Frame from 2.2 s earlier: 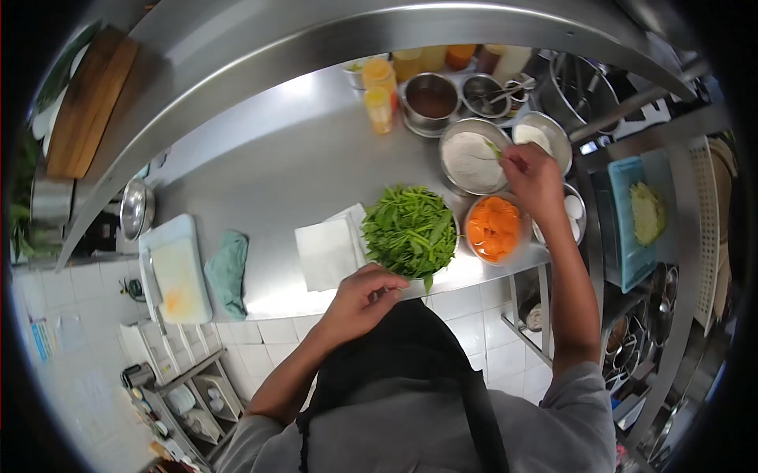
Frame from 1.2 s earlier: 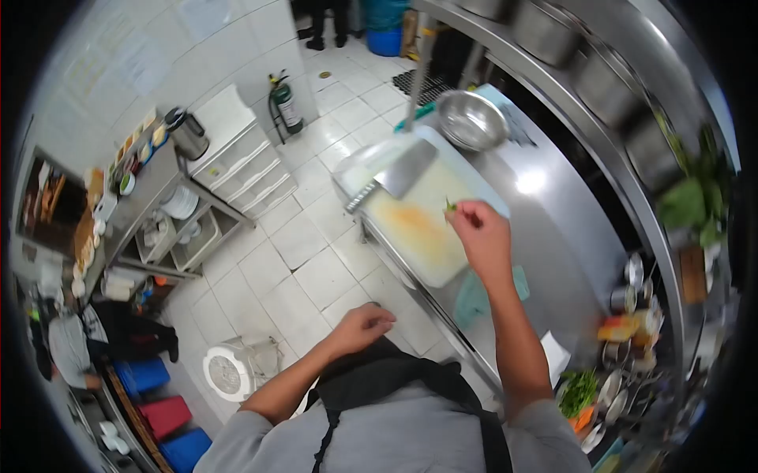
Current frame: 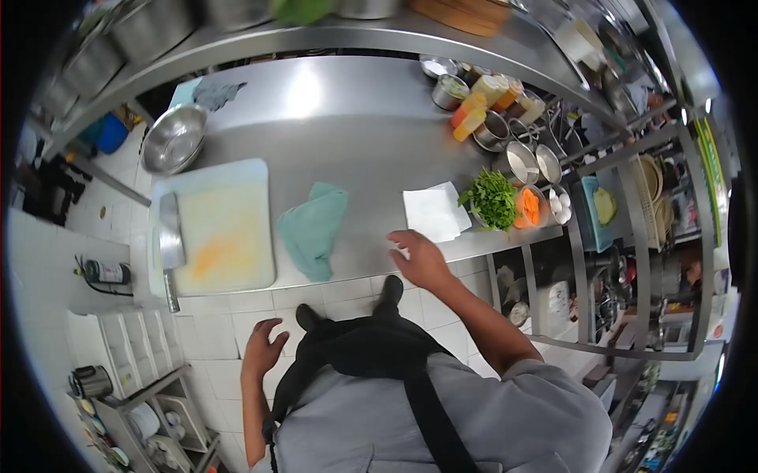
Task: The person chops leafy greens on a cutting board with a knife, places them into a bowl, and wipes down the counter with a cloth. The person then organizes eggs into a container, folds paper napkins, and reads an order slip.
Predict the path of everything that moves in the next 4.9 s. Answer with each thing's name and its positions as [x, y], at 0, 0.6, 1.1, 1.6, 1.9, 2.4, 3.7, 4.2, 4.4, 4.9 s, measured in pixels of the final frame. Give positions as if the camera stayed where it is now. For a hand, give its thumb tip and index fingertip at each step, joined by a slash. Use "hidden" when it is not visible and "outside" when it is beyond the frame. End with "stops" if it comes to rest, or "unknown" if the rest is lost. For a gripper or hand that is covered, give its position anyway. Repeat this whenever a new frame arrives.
stack of white paper napkins: [435, 213] [429, 213] [417, 222] [413, 233] [410, 230] [406, 231] [513, 31] [513, 27] [558, 19] [524, 32]
left hand: [287, 335]/[280, 321] [406, 222]/[387, 213] [393, 245]/[383, 229] [384, 260]/[389, 248] [399, 235]/[395, 228] [393, 239]/[386, 239] [430, 192]/[427, 179] [522, 21]/[532, 11] [513, 22]/[524, 12] [505, 17]/[519, 3]
right hand: [393, 255]/[392, 240] [437, 243]/[441, 228] [421, 235]/[425, 229] [424, 256]/[422, 252] [431, 229]/[436, 227] [427, 229]/[434, 225] [545, 45]/[545, 37] [548, 43]/[543, 35] [578, 24]/[567, 23] [550, 34]/[546, 16]

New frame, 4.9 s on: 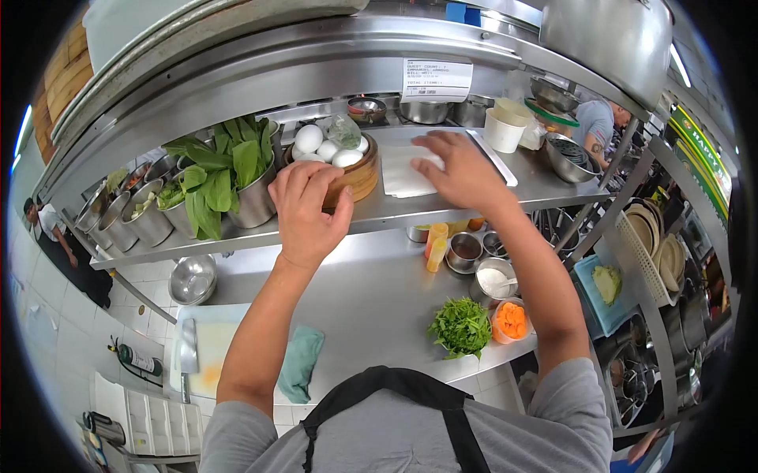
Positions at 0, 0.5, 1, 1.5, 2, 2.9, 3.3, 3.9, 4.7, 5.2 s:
stack of white paper napkins: [407, 170] [422, 160] stops
bowl of chopped leafy greens: [461, 326] [461, 326] [461, 326] [461, 326] [461, 326] [461, 326] [461, 326] [460, 319] [448, 289] [448, 289]
long flat white packet: [495, 160] [488, 152] [492, 150] [485, 145] [501, 159] stops
left hand: [341, 189]/[340, 173] [344, 190]/[340, 171] [346, 190]/[344, 171] [448, 211]/[441, 184] [453, 207]/[437, 169] [447, 221]/[448, 187] [454, 222]/[454, 182] [459, 209]/[435, 176] [466, 198]/[432, 171] [467, 184]/[451, 156]
right hand: [418, 166]/[421, 142] [488, 160]/[492, 154] [498, 160]/[501, 152] [493, 160]/[497, 158] [510, 137]/[524, 113] [497, 285]/[497, 280] [484, 351]/[479, 355] [474, 339]/[472, 341] [463, 338]/[461, 339] [475, 361]/[474, 362]

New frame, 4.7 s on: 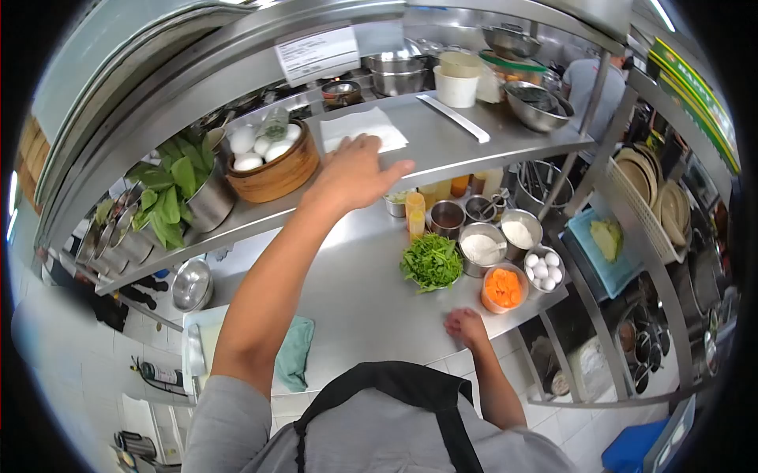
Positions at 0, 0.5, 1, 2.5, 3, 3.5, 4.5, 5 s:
teal cleaning cloth: hidden hidden hidden [312, 342] [281, 359] stops
printed order slip: hidden [64, 239] [64, 239] [64, 239] [64, 239] [70, 232] [187, 185] [333, 118]
left hand: [406, 165]/[372, 144] [402, 151]/[385, 124] [282, 168]/[272, 149] [314, 363]/[303, 345] [84, 284]/[87, 275] [56, 257]/[59, 246] [83, 254]/[112, 215] [166, 150]/[238, 126]
right hand: [453, 311]/[453, 312] [467, 334]/[466, 335] [467, 331]/[465, 333] [444, 371]/[445, 371] [392, 365]/[404, 351] [371, 377]/[383, 364] [405, 350]/[418, 332] [405, 350]/[420, 333]

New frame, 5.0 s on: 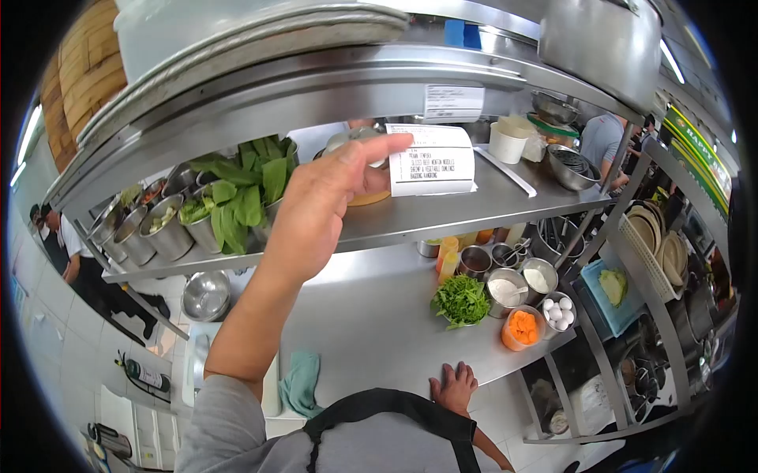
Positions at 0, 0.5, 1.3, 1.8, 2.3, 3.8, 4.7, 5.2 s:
teal cleaning cloth: [302, 382] [302, 382] [302, 382] [302, 382] [302, 382] [307, 387] [303, 349] [316, 386]
printed order slip: [431, 158] [457, 119] [459, 119] [458, 117] [459, 114] [449, 106] stops
left hand: [347, 144]/[406, 147] [415, 113]/[445, 121] [428, 109]/[451, 114] [438, 118]/[452, 109] [448, 113]/[452, 104] [310, 394]/[308, 372] [322, 370]/[311, 365] [339, 414]/[317, 413]

